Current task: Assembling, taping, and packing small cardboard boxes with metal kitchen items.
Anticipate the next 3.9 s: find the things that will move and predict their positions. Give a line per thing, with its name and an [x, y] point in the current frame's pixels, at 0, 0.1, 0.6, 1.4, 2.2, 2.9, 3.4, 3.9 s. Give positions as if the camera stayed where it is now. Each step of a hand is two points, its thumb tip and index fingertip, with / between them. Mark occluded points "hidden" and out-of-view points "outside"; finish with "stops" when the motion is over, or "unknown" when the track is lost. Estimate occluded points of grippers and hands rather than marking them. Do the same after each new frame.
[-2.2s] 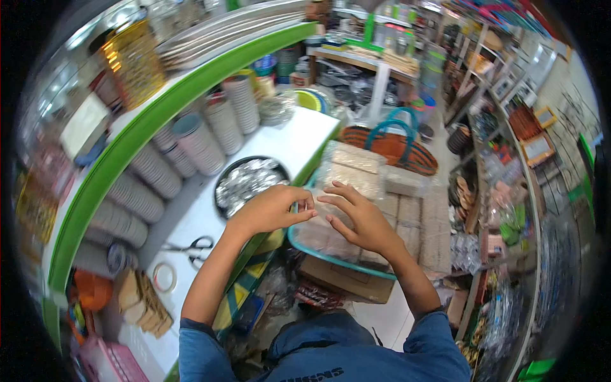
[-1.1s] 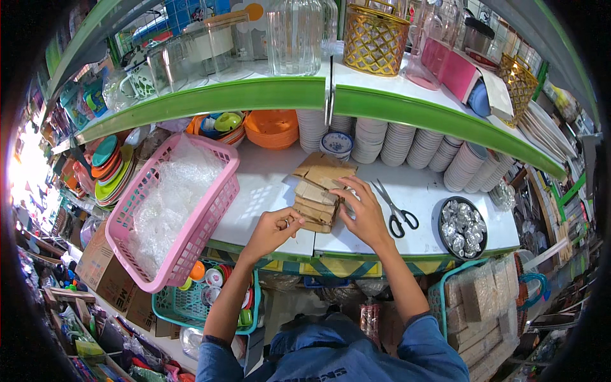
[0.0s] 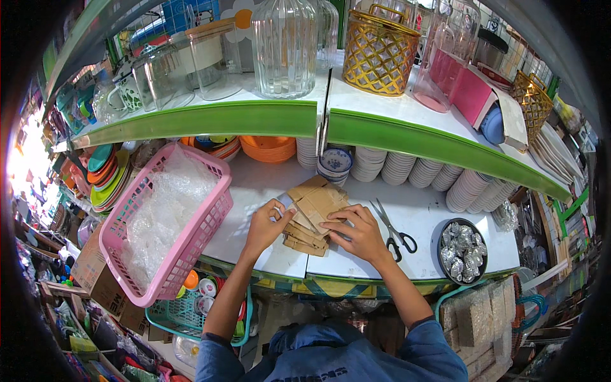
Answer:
small brown cardboard box: [319, 204] [318, 207] [315, 221] [371, 248] [386, 245] [392, 247] [386, 247] [384, 247]
left hand: [290, 211]/[282, 218] [291, 214]/[283, 219] [291, 220]/[278, 207] [364, 262]/[352, 229] [356, 248]/[364, 219] [373, 255]/[378, 226] [374, 256]/[375, 225] [370, 251]/[373, 227]
right hand: [332, 235]/[324, 224] [331, 238]/[324, 227] [335, 247]/[335, 236] [405, 246]/[392, 227] [396, 254]/[401, 223] [394, 247]/[397, 233] [398, 237]/[395, 240] [405, 246]/[396, 233]

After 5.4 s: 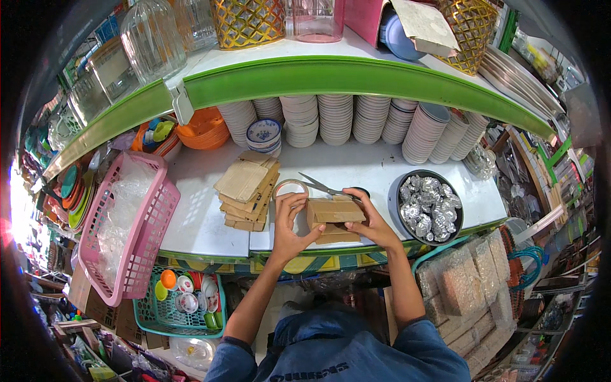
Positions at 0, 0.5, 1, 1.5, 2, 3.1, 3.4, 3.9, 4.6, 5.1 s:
small brown cardboard box: [335, 217] [331, 212] [328, 212] [335, 211] [327, 212] [330, 207] [327, 212] [302, 202] stops
roll of clear tape: [289, 192] [289, 192] [289, 192] [289, 192] [289, 192] [286, 200] [286, 195] [309, 227] [313, 248] [310, 249]
left hand: [322, 224]/[305, 194] [318, 225]/[298, 195] [318, 220]/[306, 194] [320, 226]/[327, 206] [307, 230]/[320, 208] [296, 221]/[292, 211] [295, 216]/[288, 208] [303, 240]/[298, 232] [303, 253]/[299, 246] [307, 254]/[299, 249]
right hand: [345, 225]/[343, 194] [340, 219]/[338, 187] [339, 220]/[332, 190] [344, 227]/[338, 200] [346, 227]/[337, 198] [347, 222]/[343, 196] [345, 223]/[345, 202] [326, 220]/[331, 201] [315, 259]/[325, 251] [315, 259]/[320, 256]

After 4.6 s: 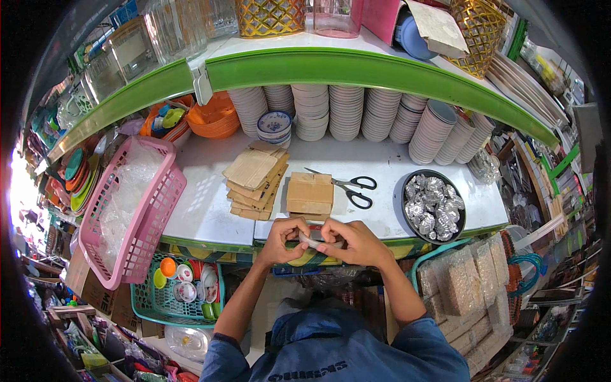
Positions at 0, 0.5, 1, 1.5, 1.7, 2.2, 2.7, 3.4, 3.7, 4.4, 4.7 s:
roll of clear tape: [320, 238] [316, 239] [318, 234] [316, 233] [312, 234] [310, 232] [307, 224] [304, 218] stops
left hand: [308, 244]/[305, 237] [312, 246]/[304, 240] [321, 241]/[309, 225] [316, 234]/[308, 222] [321, 235]/[310, 219] [314, 231]/[308, 219] [308, 221]/[306, 215] [304, 213]/[301, 206] stops
right hand: [320, 249]/[330, 243] [319, 250]/[325, 248] [328, 244]/[329, 246] [328, 242]/[324, 249] [325, 244]/[322, 250] [325, 243]/[325, 249] [323, 233]/[321, 241] [321, 229]/[310, 231] [320, 230]/[312, 233] [321, 232]/[316, 237] [321, 233]/[318, 237]

